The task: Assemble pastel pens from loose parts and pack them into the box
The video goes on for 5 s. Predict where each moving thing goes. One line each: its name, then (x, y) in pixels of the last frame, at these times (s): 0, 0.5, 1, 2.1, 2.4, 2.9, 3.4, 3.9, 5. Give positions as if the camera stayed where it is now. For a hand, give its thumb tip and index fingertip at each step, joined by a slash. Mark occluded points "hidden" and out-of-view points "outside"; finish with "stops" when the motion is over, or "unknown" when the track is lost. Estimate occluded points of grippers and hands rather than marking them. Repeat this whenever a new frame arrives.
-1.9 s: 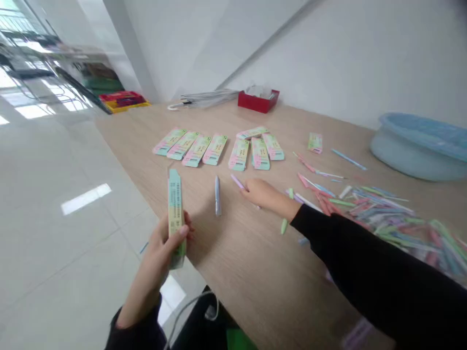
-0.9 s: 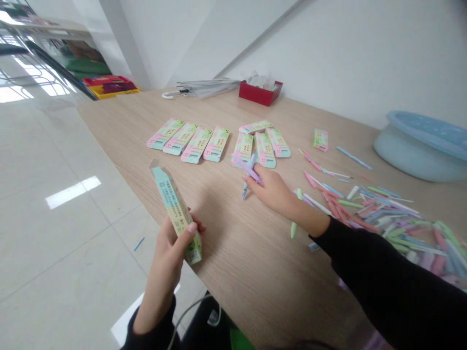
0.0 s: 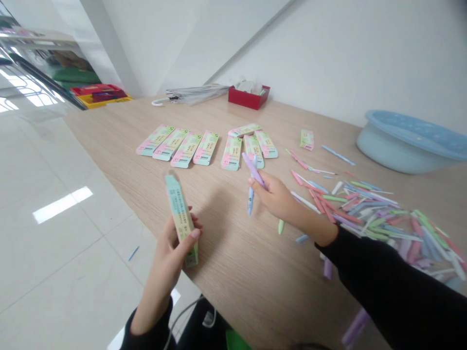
pastel pen box: (181, 218) (273, 256) (310, 321) (268, 263) (247, 217) (244, 199) (246, 190) (239, 199) (239, 199)
purple pen: (255, 173) hidden outside hidden hidden hidden hidden hidden hidden
blue pen: (252, 187) outside outside hidden hidden hidden hidden hidden hidden
purple pen barrel: hidden (357, 322) (357, 322) (357, 322) (357, 322) (357, 322) (357, 322) (334, 306) (341, 286)
left hand: (200, 228)/(193, 212) (283, 319)/(286, 258) outside/(318, 307) (264, 288)/(282, 273) (262, 232)/(249, 212) (249, 210)/(235, 188) (244, 198)/(235, 174) (374, 319)/(363, 310) (379, 305)/(382, 320)
right hand: (248, 182)/(253, 192) (440, 156)/(423, 158) (464, 243)/(430, 238) (432, 275)/(411, 272) (406, 296)/(389, 295) (382, 296)/(369, 300) (391, 305)/(369, 292) (370, 305)/(348, 298) outside

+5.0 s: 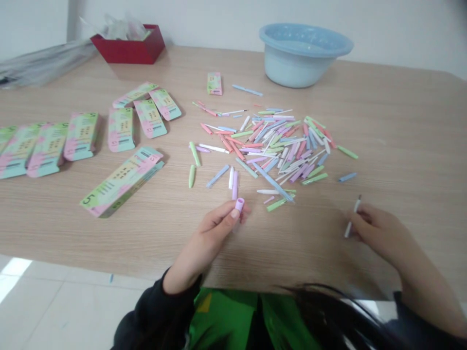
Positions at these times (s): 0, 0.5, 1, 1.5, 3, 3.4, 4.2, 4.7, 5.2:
blue pen: (273, 182) (273, 182) (273, 182) (279, 172) (272, 171) (264, 170) (260, 174) (253, 177) (259, 177)
white pen refill: (352, 217) (285, 183) (297, 186) hidden (327, 216) stops
left hand: (242, 209)/(252, 217) (237, 214)/(238, 215) (243, 214)/(244, 217) (247, 222)/(246, 230) (235, 208)/(236, 211) (241, 210)/(240, 194) (269, 171)/(258, 174) (266, 178)/(260, 178) (261, 172)/(261, 171)
right hand: (346, 212)/(350, 225) (280, 193)/(278, 194) (285, 192)/(289, 193) (291, 177)/(289, 176) (283, 176)/(278, 168) (273, 172)/(268, 173) (261, 184)/(260, 174) (266, 182)/(265, 187) (261, 188)/(263, 189)

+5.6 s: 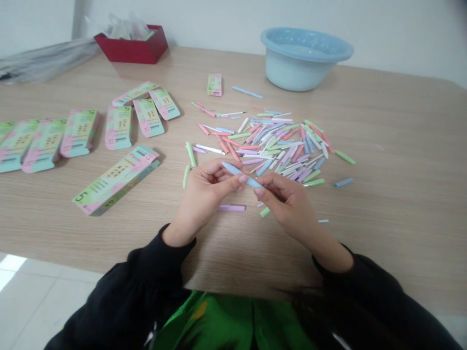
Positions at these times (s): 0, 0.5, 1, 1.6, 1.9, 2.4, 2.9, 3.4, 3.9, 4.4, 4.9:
pastel pen box: (117, 181) (117, 181) (117, 181) (117, 181) (122, 168) (100, 188) (113, 226) (116, 231) (109, 233) (123, 221) (112, 214)
blue pen: (247, 179) (244, 182) (241, 185) (257, 189) (256, 165) (128, 42) hidden hidden (21, 170) (102, 144) (91, 183)
left hand: (254, 180)/(244, 170) (248, 173)/(248, 173) (251, 176)/(244, 170) (258, 184)/(260, 172) (150, 170)/(112, 146) (113, 201)/(128, 178) (81, 275)/(147, 214) (92, 271)/(142, 209) (67, 275)/(141, 223) (92, 291)/(148, 206) (84, 269)/(145, 215)
right hand: (254, 190)/(254, 195) (254, 186)/(254, 207) (252, 188)/(248, 206) (254, 187)/(249, 194) (251, 164)/(252, 178) unknown

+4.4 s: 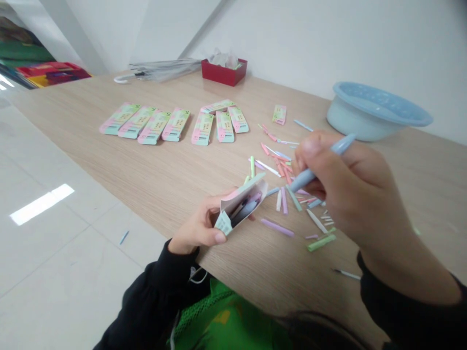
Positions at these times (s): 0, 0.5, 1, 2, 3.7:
pastel pen box: (241, 206) (232, 197) (230, 196) (239, 206) (248, 200)
blue pen: (320, 165) (279, 180) (286, 203) (305, 203) hidden
left hand: (225, 248)/(252, 201) (226, 230)/(246, 206) (215, 227)/(231, 193) (228, 243)/(248, 196) (238, 227)/(252, 183)
right hand: (301, 137)/(308, 185) (262, 170)/(266, 194) (275, 202)/(279, 211) (277, 205)/(269, 220) unknown

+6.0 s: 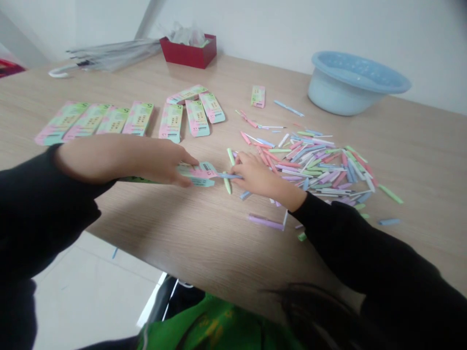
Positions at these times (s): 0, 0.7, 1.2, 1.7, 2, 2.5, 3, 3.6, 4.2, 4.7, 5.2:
pastel pen box: (186, 175) (192, 167) (192, 193) (201, 200) (203, 198) (194, 186) (168, 169) (171, 167) (160, 173) stops
blue pen: (226, 176) (261, 154) (253, 167) (238, 191) (222, 214) hidden hidden hidden hidden hidden hidden
blue pen barrel: (251, 190) (251, 190) (251, 190) (251, 190) (251, 190) (251, 190) (251, 190) (248, 191) (289, 174) (283, 189) (277, 188)
left hand: (192, 184)/(193, 174) (184, 191)/(200, 156) (184, 227)/(200, 190) (192, 234)/(206, 200) (196, 231)/(210, 197) (184, 225)/(200, 183) (176, 180)/(170, 158) (180, 164)/(181, 155) (285, 182)/(280, 192) (280, 194)/(272, 207) (274, 197)/(274, 202)
right hand: (233, 179)/(231, 179) (270, 159)/(271, 154) unknown

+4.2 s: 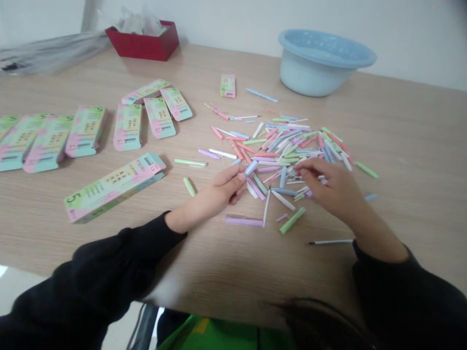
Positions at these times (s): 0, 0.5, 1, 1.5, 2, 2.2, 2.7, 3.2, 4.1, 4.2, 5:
blue pen barrel: (250, 170) (254, 182) (246, 185) (237, 187) (235, 187) (237, 188) (229, 182) (223, 185) (228, 180) (230, 185) (227, 193)
blue pen front section: (283, 178) (282, 177) (288, 168) (296, 177) (301, 171) (304, 178) (238, 204) (237, 197) (226, 200) hidden hidden
white pen refill: (266, 207) (266, 207) (266, 207) (266, 207) (266, 207) (266, 207) (267, 215) (277, 219) (275, 211) (274, 207) (270, 208)
left hand: (253, 178)/(251, 189) (252, 191)/(247, 206) (247, 196)/(248, 200) (248, 192)/(244, 205) (248, 193)/(245, 200) (250, 197)/(246, 205) (241, 181)/(246, 199) (240, 176)/(243, 195) (240, 182)/(234, 201) (242, 187)/(230, 205) (244, 195)/(230, 208)
right hand: (297, 174)/(289, 171) (284, 180)/(287, 186) (287, 174)/(290, 180) (294, 182)/(288, 182) (298, 175)/(287, 177) (291, 185)/(289, 185) (268, 195)/(274, 202) (264, 193)/(272, 197) (271, 194)/(275, 197) (279, 190)/(278, 188) (269, 173)/(261, 174)

